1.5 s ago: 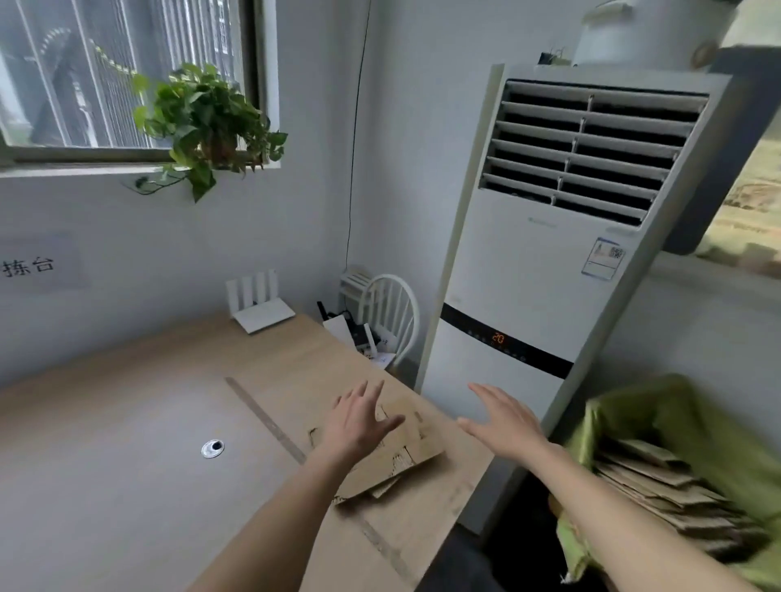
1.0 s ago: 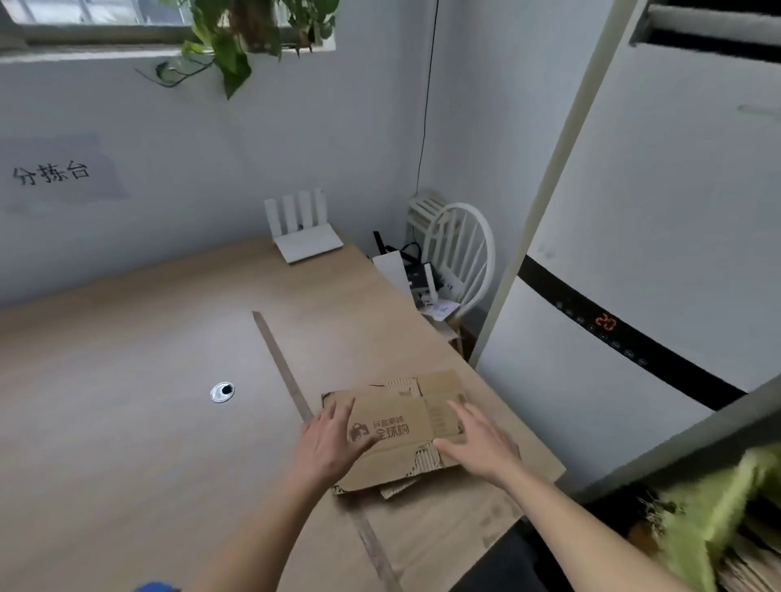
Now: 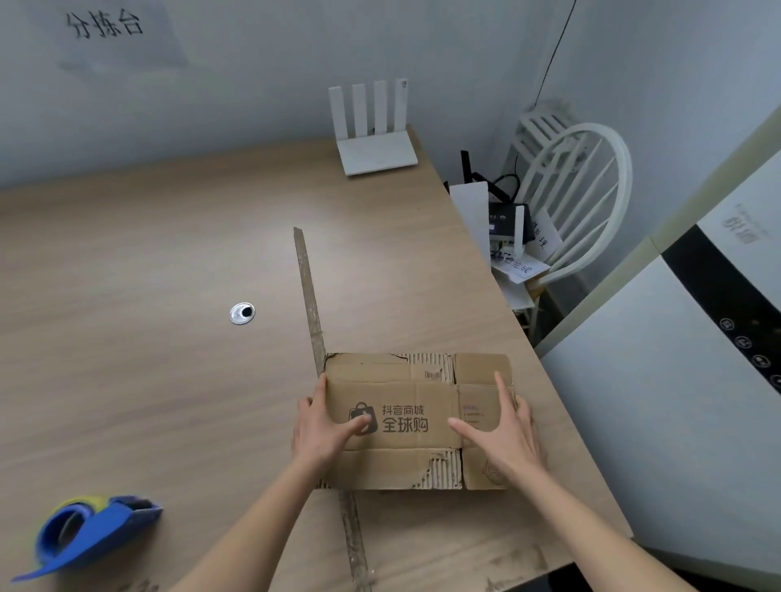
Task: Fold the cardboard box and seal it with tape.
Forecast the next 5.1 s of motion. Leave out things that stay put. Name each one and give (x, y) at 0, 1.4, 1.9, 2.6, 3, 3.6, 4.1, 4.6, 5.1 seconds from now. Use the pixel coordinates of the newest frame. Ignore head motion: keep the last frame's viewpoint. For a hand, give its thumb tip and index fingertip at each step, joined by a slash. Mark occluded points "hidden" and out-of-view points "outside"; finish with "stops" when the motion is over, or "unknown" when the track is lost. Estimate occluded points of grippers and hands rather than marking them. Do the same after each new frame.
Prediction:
brown printed cardboard box: (417, 421) outside outside outside outside outside outside outside outside
blue tape dispenser: (92, 532) (92, 532) (92, 532) (92, 532) (92, 532) (90, 527) outside outside outside
left hand: (371, 417)/(323, 374) outside outside outside/(87, 563) outside/(46, 567) (121, 543)/(93, 495) outside outside/(111, 573) outside/(144, 565)
right hand: (449, 420)/(502, 369) outside/(226, 561) (229, 591)/(245, 492) (190, 583)/(205, 514) (179, 588)/(191, 520) (186, 581)/(194, 519) (178, 589)/(191, 522) (206, 586)/(197, 534) (191, 577)/(158, 553)

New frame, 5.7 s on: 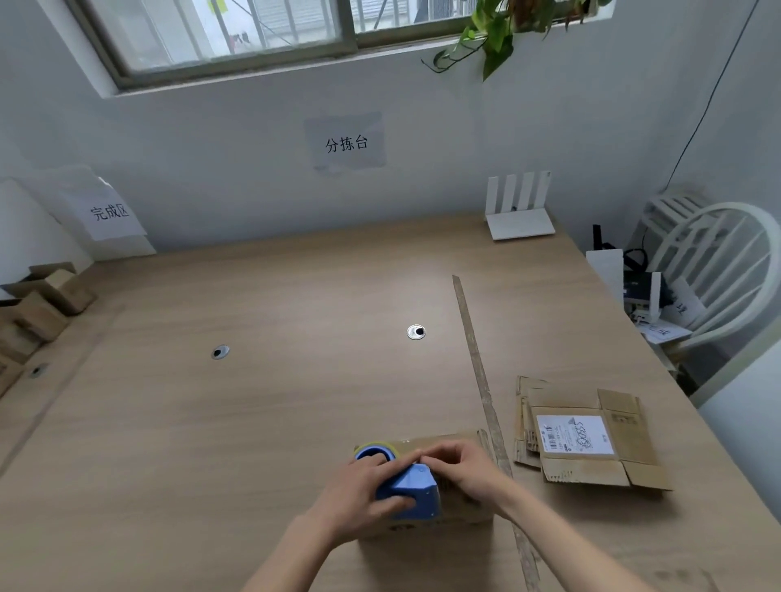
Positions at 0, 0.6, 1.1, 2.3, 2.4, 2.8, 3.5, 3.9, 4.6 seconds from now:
blue tape dispenser: (400, 483) (414, 480) (426, 476) (428, 470) (424, 471) (424, 470) (423, 472) (421, 472) (354, 485)
left hand: (410, 493)/(422, 445) (423, 479)/(430, 431) (441, 473)/(442, 425) (443, 468)/(443, 421) (440, 465)/(440, 421) (439, 462)/(437, 421) (438, 466)/(438, 421) (435, 464)/(435, 421) (378, 466)/(380, 436)
right hand: (420, 457)/(411, 457) (468, 456)/(466, 459) (505, 455)/(503, 459) (511, 451)/(509, 455) (505, 452)/(504, 458) (498, 454)/(498, 460) (494, 475)/(492, 478) (481, 455)/(489, 431) (471, 472)/(491, 457)

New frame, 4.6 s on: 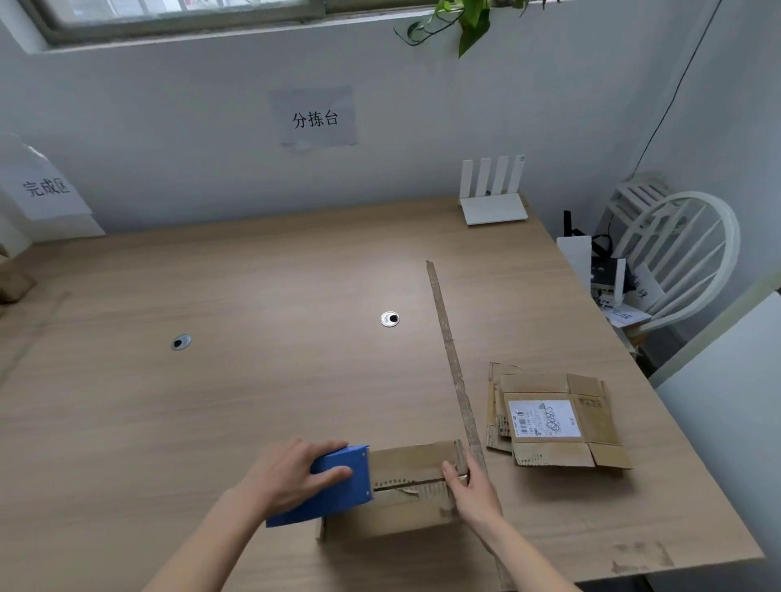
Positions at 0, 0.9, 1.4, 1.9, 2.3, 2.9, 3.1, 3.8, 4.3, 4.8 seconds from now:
brown printed cardboard box: (397, 491) (369, 497) (358, 499) (352, 497) (354, 498) (365, 498) (367, 497) (365, 499) (377, 497) (379, 459)
blue tape dispenser: (323, 485) (236, 536) (248, 536) (238, 537) (223, 543) (236, 519) (240, 516) (238, 511) (237, 522) (237, 522)
left hand: (348, 465)/(351, 431) (267, 509)/(276, 485) (280, 512)/(284, 493) (274, 514)/(277, 498) (264, 522)/(272, 495) (282, 503)/(270, 500) (279, 497)/(270, 478) (272, 505)/(263, 464) (347, 502)/(352, 464) (375, 501)/(345, 446)
right hand: (443, 463)/(463, 446) (424, 463)/(443, 443) (423, 465)/(440, 434) (301, 522)/(338, 454) (301, 520)/(338, 453) (304, 520)/(339, 459) (302, 518)/(339, 461) (326, 495)/(347, 451) (391, 515)/(431, 478) (396, 446)/(407, 415)

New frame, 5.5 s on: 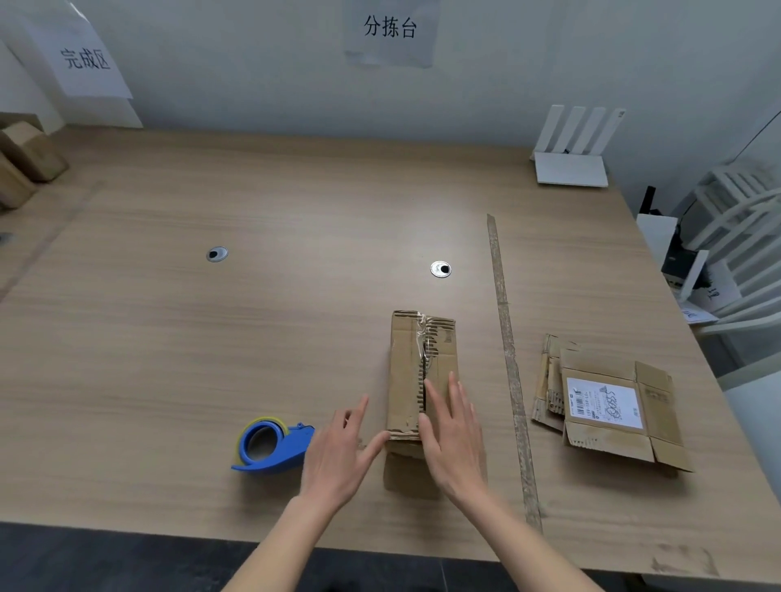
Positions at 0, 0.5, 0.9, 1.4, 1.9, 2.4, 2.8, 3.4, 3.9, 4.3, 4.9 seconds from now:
blue tape dispenser: (272, 446) (273, 443) (278, 414) (260, 397) (298, 432) (330, 426) (344, 430) (338, 429) (339, 427) (313, 423) (290, 409)
left hand: (386, 432)/(362, 388) (321, 440)/(292, 401) (311, 436)/(307, 380) (297, 424)/(300, 357) (337, 428)/(328, 413) (372, 419)/(350, 414) (379, 425)/(354, 417) (373, 423)/(356, 415) (371, 423)/(338, 417) (345, 417)/(321, 408) (337, 417)/(310, 388)
right hand: (422, 413)/(429, 376) (401, 419)/(409, 378) (331, 402)/(325, 370) (311, 380)/(307, 377) (457, 423)/(453, 422) (475, 436)/(473, 435) (458, 443)/(457, 444) (401, 416)/(464, 391) (398, 418)/(459, 389) (378, 428)/(457, 388) (465, 460)/(448, 369)

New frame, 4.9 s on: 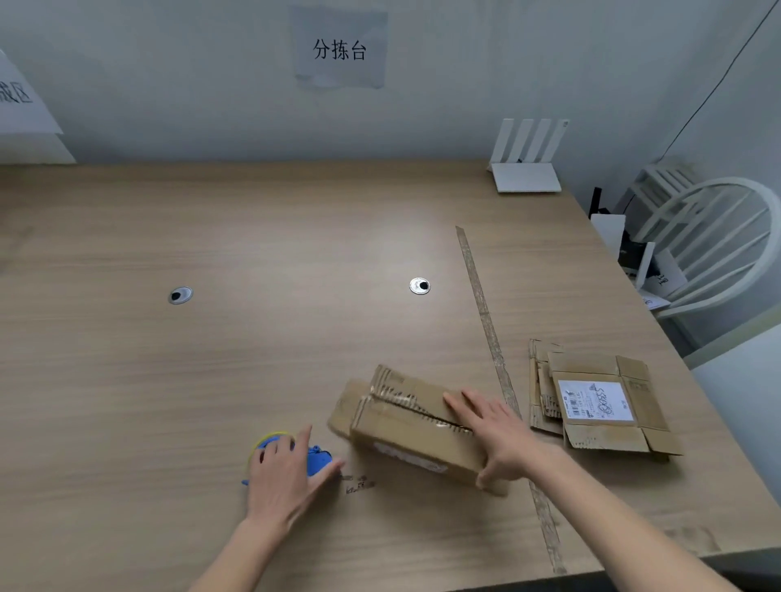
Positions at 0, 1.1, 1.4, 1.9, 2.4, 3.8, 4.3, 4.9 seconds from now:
brown printed cardboard box: (421, 430) (422, 404) (421, 403) (420, 404) (424, 408) (424, 408) (424, 408) (420, 402)
blue tape dispenser: (290, 459) (285, 466) (285, 466) (288, 466) (257, 424) (342, 438) (351, 441) (333, 438)
left hand: (343, 460)/(307, 431) (419, 462)/(415, 407) (375, 463)/(356, 408) (321, 476)/(310, 436) (278, 432)/(279, 390) (371, 427)/(363, 410) (380, 432)/(368, 413) (362, 430)/(341, 423)
right hand: (479, 483)/(448, 391) (440, 429)/(436, 387) (436, 416)/(439, 378) (410, 433)/(409, 392) (314, 414)/(296, 405) (483, 456)/(480, 459) (465, 429)/(502, 398) (395, 432)/(453, 400)

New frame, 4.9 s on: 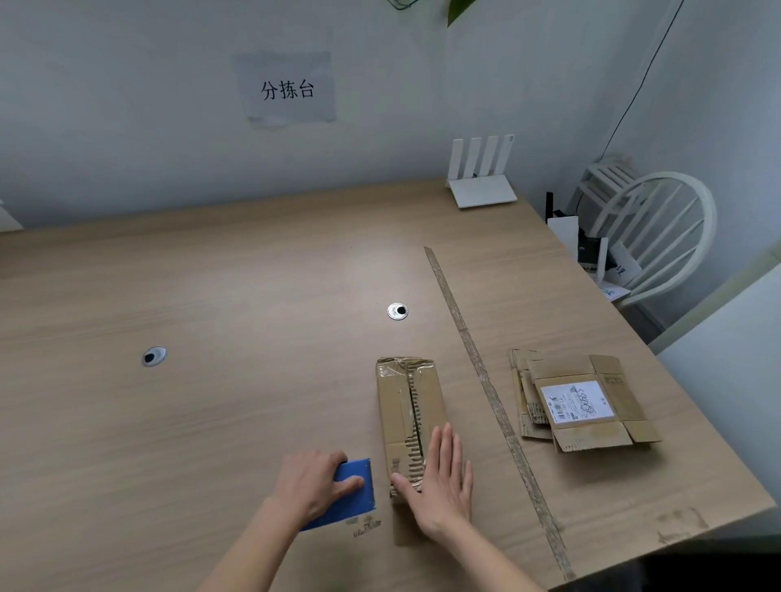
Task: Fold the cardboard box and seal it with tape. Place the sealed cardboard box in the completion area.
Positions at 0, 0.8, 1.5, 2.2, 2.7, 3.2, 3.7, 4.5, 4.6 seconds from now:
brown printed cardboard box: (414, 433) (415, 434) (426, 372) (434, 244) (289, 269) outside outside outside outside
blue tape dispenser: (334, 492) (302, 482) (299, 491) hidden hidden hidden hidden hidden hidden
left hand: (362, 473)/(339, 468) (337, 486)/(319, 455) (378, 357)/(398, 366) (429, 290)/(337, 264) (293, 328)/(115, 242) outside outside outside outside
right hand: (394, 469)/(445, 427) (396, 460)/(438, 423) (435, 355)/(469, 329) (533, 254)/(523, 164) (371, 274)/(384, 85) outside outside outside outside

